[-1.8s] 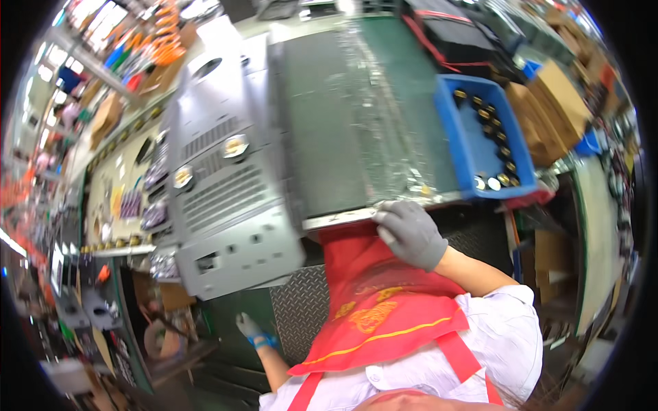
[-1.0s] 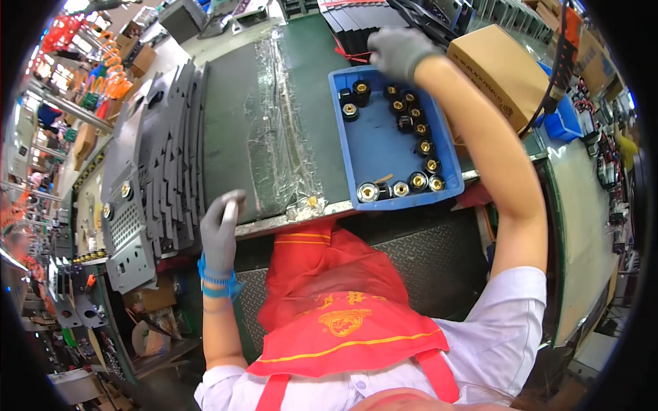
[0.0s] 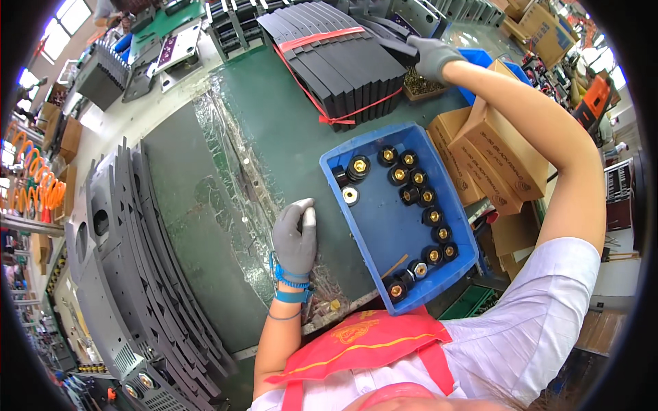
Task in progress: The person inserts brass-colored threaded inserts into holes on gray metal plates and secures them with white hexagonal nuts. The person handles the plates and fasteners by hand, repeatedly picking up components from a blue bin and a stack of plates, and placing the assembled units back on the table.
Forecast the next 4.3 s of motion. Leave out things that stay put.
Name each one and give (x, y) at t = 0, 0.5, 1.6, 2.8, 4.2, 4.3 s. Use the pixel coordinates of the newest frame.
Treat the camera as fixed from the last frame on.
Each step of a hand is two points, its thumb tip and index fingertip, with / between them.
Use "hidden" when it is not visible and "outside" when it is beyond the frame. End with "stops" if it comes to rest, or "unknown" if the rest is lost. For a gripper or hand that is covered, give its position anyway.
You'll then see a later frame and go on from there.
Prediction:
gray perforated metal plate: (389, 36) (428, 32) (297, 279) (306, 294) stops
black and brass threaded insert: hidden hidden hidden (356, 341) (306, 363) (309, 361)
left hand: (310, 211)/(310, 203) (306, 206)/(307, 198) (247, 247)/(243, 228) (352, 366)/(334, 355) (287, 376)/(309, 350) (291, 373)/(311, 347)
right hand: (424, 62)/(409, 41) (454, 9)/outside (340, 345)/(319, 355) (362, 337)/(347, 341) (326, 358)/(315, 353) (327, 362)/(315, 358)

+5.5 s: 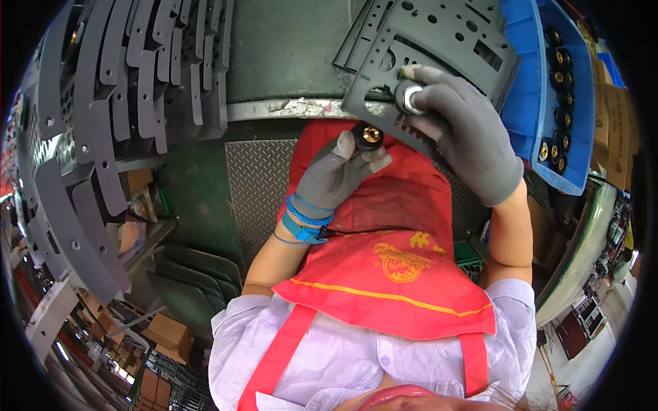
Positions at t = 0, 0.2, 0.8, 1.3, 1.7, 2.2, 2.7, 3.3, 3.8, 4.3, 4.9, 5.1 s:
gray perforated metal plate: (432, 72) (435, 86) (434, 85) (440, 70) (440, 67) (442, 74) (438, 77) (418, 72) (413, 63) (403, 66) stops
black and brass threaded insert: (369, 136) (383, 141) (388, 125) (378, 114) (379, 116) (385, 114) (384, 114) (367, 91) (359, 88) (335, 89) stops
silver-white hexagonal nut: (412, 100) (422, 115) (421, 112) (382, 113) (383, 115) (388, 112) (383, 114) (366, 91) (358, 88) (334, 89) stops
black and brass threaded insert: hidden hidden hidden hidden hidden hidden hidden hidden (558, 40) (457, 157) (393, 194) (405, 197)
silver-white hexagonal nut: hidden hidden hidden hidden hidden hidden hidden hidden hidden (474, 163) (401, 201) (410, 202)
left hand: (338, 137)/(370, 130) (355, 140)/(386, 130) (348, 136)/(387, 115) (333, 112)/(375, 98) (337, 112)/(376, 98) (341, 114)/(389, 102) (335, 113)/(379, 99) (351, 137)/(363, 101) (335, 146)/(343, 111) (459, 205)/(450, 148) (361, 198)/(389, 187) (380, 194)/(404, 187)
right hand: (418, 112)/(425, 98) (428, 134)/(432, 118) (424, 130)/(430, 111) (402, 139)/(398, 109) (408, 139)/(392, 113) (399, 143)/(399, 115) (401, 131)/(414, 110) (544, 36)/(540, 8) (557, 49)/(564, 38) (460, 190)/(491, 142) (407, 231)/(399, 218) (397, 268)/(374, 275)

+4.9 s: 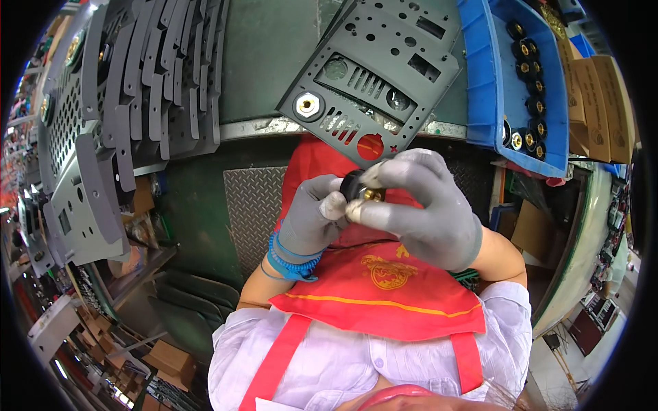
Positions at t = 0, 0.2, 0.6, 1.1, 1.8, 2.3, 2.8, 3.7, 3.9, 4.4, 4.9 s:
black and brass threaded insert: (362, 190) (375, 193) (349, 192) (345, 183) (351, 181) (312, 188) (299, 173) (366, 202) stops
silver-white hexagonal nut: (370, 195) (380, 197) (354, 196) (352, 184) (344, 155) (402, 161) hidden hidden (399, 201) (369, 206) (375, 215)
left hand: (333, 195)/(361, 187) (353, 194)/(376, 187) (317, 196)/(352, 187) (318, 183)/(363, 171) (312, 188)/(362, 178) (270, 194)/(327, 166) (276, 184)/(307, 164) (334, 195)/(375, 195) (337, 198)/(377, 198) (341, 199)/(378, 199) (334, 199)/(367, 199)
right hand: (379, 223)/(366, 207) (373, 259)/(349, 263) (383, 200)/(380, 175) (363, 213)/(360, 190) (369, 183)/(357, 160) (420, 178)/(414, 171) (385, 202)/(379, 194) (393, 218)/(376, 201) (407, 208)/(394, 187) (381, 228)/(374, 203) (376, 230)/(374, 212)

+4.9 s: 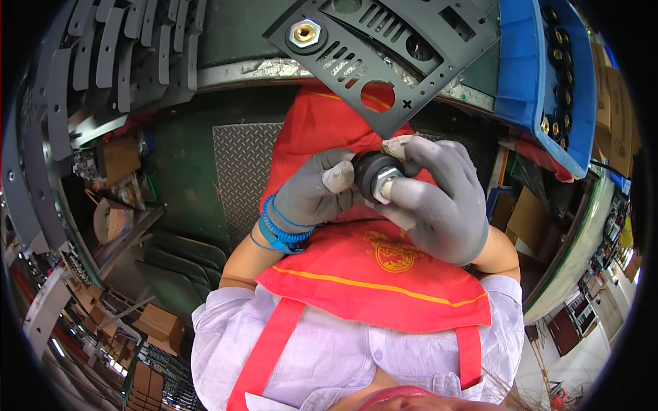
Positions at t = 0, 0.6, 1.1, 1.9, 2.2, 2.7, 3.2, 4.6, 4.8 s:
gray perforated metal plate: (388, 36) (384, 40) (385, 39) (394, 40) (390, 37) (392, 37) (395, 31) outside outside
gray perforated metal plate: outside outside outside outside outside outside outside (424, 26) (448, 20)
black and brass threaded insert: (304, 33) (313, 34) (315, 27) (325, 28) (318, 24) (317, 26) (317, 26) outside outside
silver-white hexagonal nut: (304, 34) (312, 36) (314, 29) (325, 29) (318, 25) (317, 28) (317, 27) outside outside
black and brass threaded insert: (374, 175) (382, 109) (380, 106) (383, 103) (384, 98) (384, 100) (385, 98) outside outside
silver-white hexagonal nut: (387, 186) (406, 55) (408, 74) (386, 101) (386, 95) (385, 98) (385, 98) outside outside
left hand: (335, 161)/(374, 164) (346, 114)/(382, 94) (338, 102)/(387, 86) (363, 111)/(398, 97) (357, 104)/(395, 97) (358, 108)/(393, 95) (356, 107)/(389, 84) outside outside
right hand: (386, 204)/(388, 183) (416, 75)/(416, 55) (413, 101)/(411, 73) (406, 123)/(397, 100) (407, 119)/(400, 91) (402, 134)/(401, 100) (409, 132)/(434, 103) (424, 124)/(424, 104) (466, 129)/(471, 105)

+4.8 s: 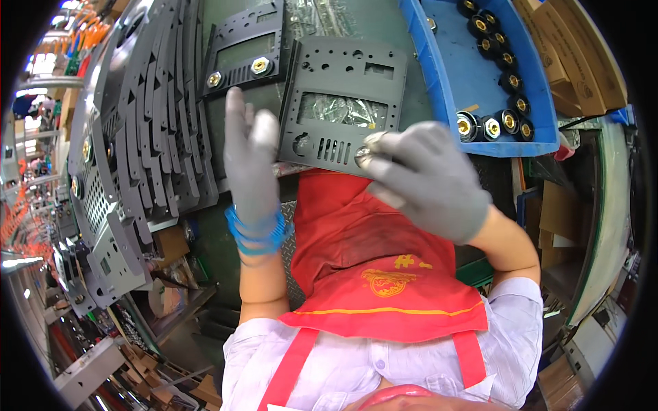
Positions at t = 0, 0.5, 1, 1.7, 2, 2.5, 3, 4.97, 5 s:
gray perforated metal plate: (344, 105) (338, 115) (331, 115) (331, 115) (331, 115) (331, 115) (331, 115) (332, 130) (333, 130)
black and brass threaded insert: hidden hidden (355, 174) (326, 209) (326, 225) (326, 209) (331, 207) (354, 177) (355, 177)
silver-white hexagonal nut: hidden hidden hidden hidden (330, 230) (329, 212) (343, 184) (351, 178) (352, 178)
left hand: (274, 122)/(266, 93) (339, 183)/(338, 167) (365, 207)/(344, 175) (325, 226)/(341, 211) (300, 234)/(333, 212) (303, 222)/(324, 201) (308, 211)/(342, 195) (333, 189)/(360, 164) (334, 189)/(360, 165)
right hand: (392, 177)/(380, 161) (433, 31)/(428, 14) (376, 174)/(336, 147) (350, 260)/(336, 261) (374, 175)/(363, 165) (345, 218)/(336, 200) (348, 197)/(341, 181) (370, 191)/(355, 175) (370, 191)/(354, 176)

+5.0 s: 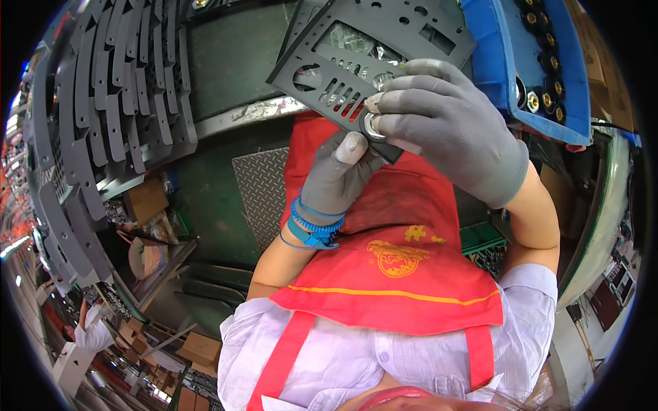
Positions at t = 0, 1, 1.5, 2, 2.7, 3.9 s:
gray perforated metal plate: (370, 57) (382, 51) (371, 51) (379, 47) (370, 42) (370, 42)
silver-white hexagonal nut: (374, 124) (372, 129) (378, 122) (365, 114) (377, 113) (377, 113)
black and brass threaded insert: hidden hidden hidden (539, 22) (497, 121) (326, 169)
left hand: (352, 137)/(380, 111) (353, 137)/(380, 114) (351, 134)/(377, 108) (341, 127)/(362, 100) (379, 189)/(386, 161) (293, 189)/(318, 158)
right hand: (399, 143)/(384, 123) (384, 145)/(376, 116) (405, 133)/(414, 118) (533, 26)/outside (510, 153)/(494, 64) (390, 141)/(388, 124)

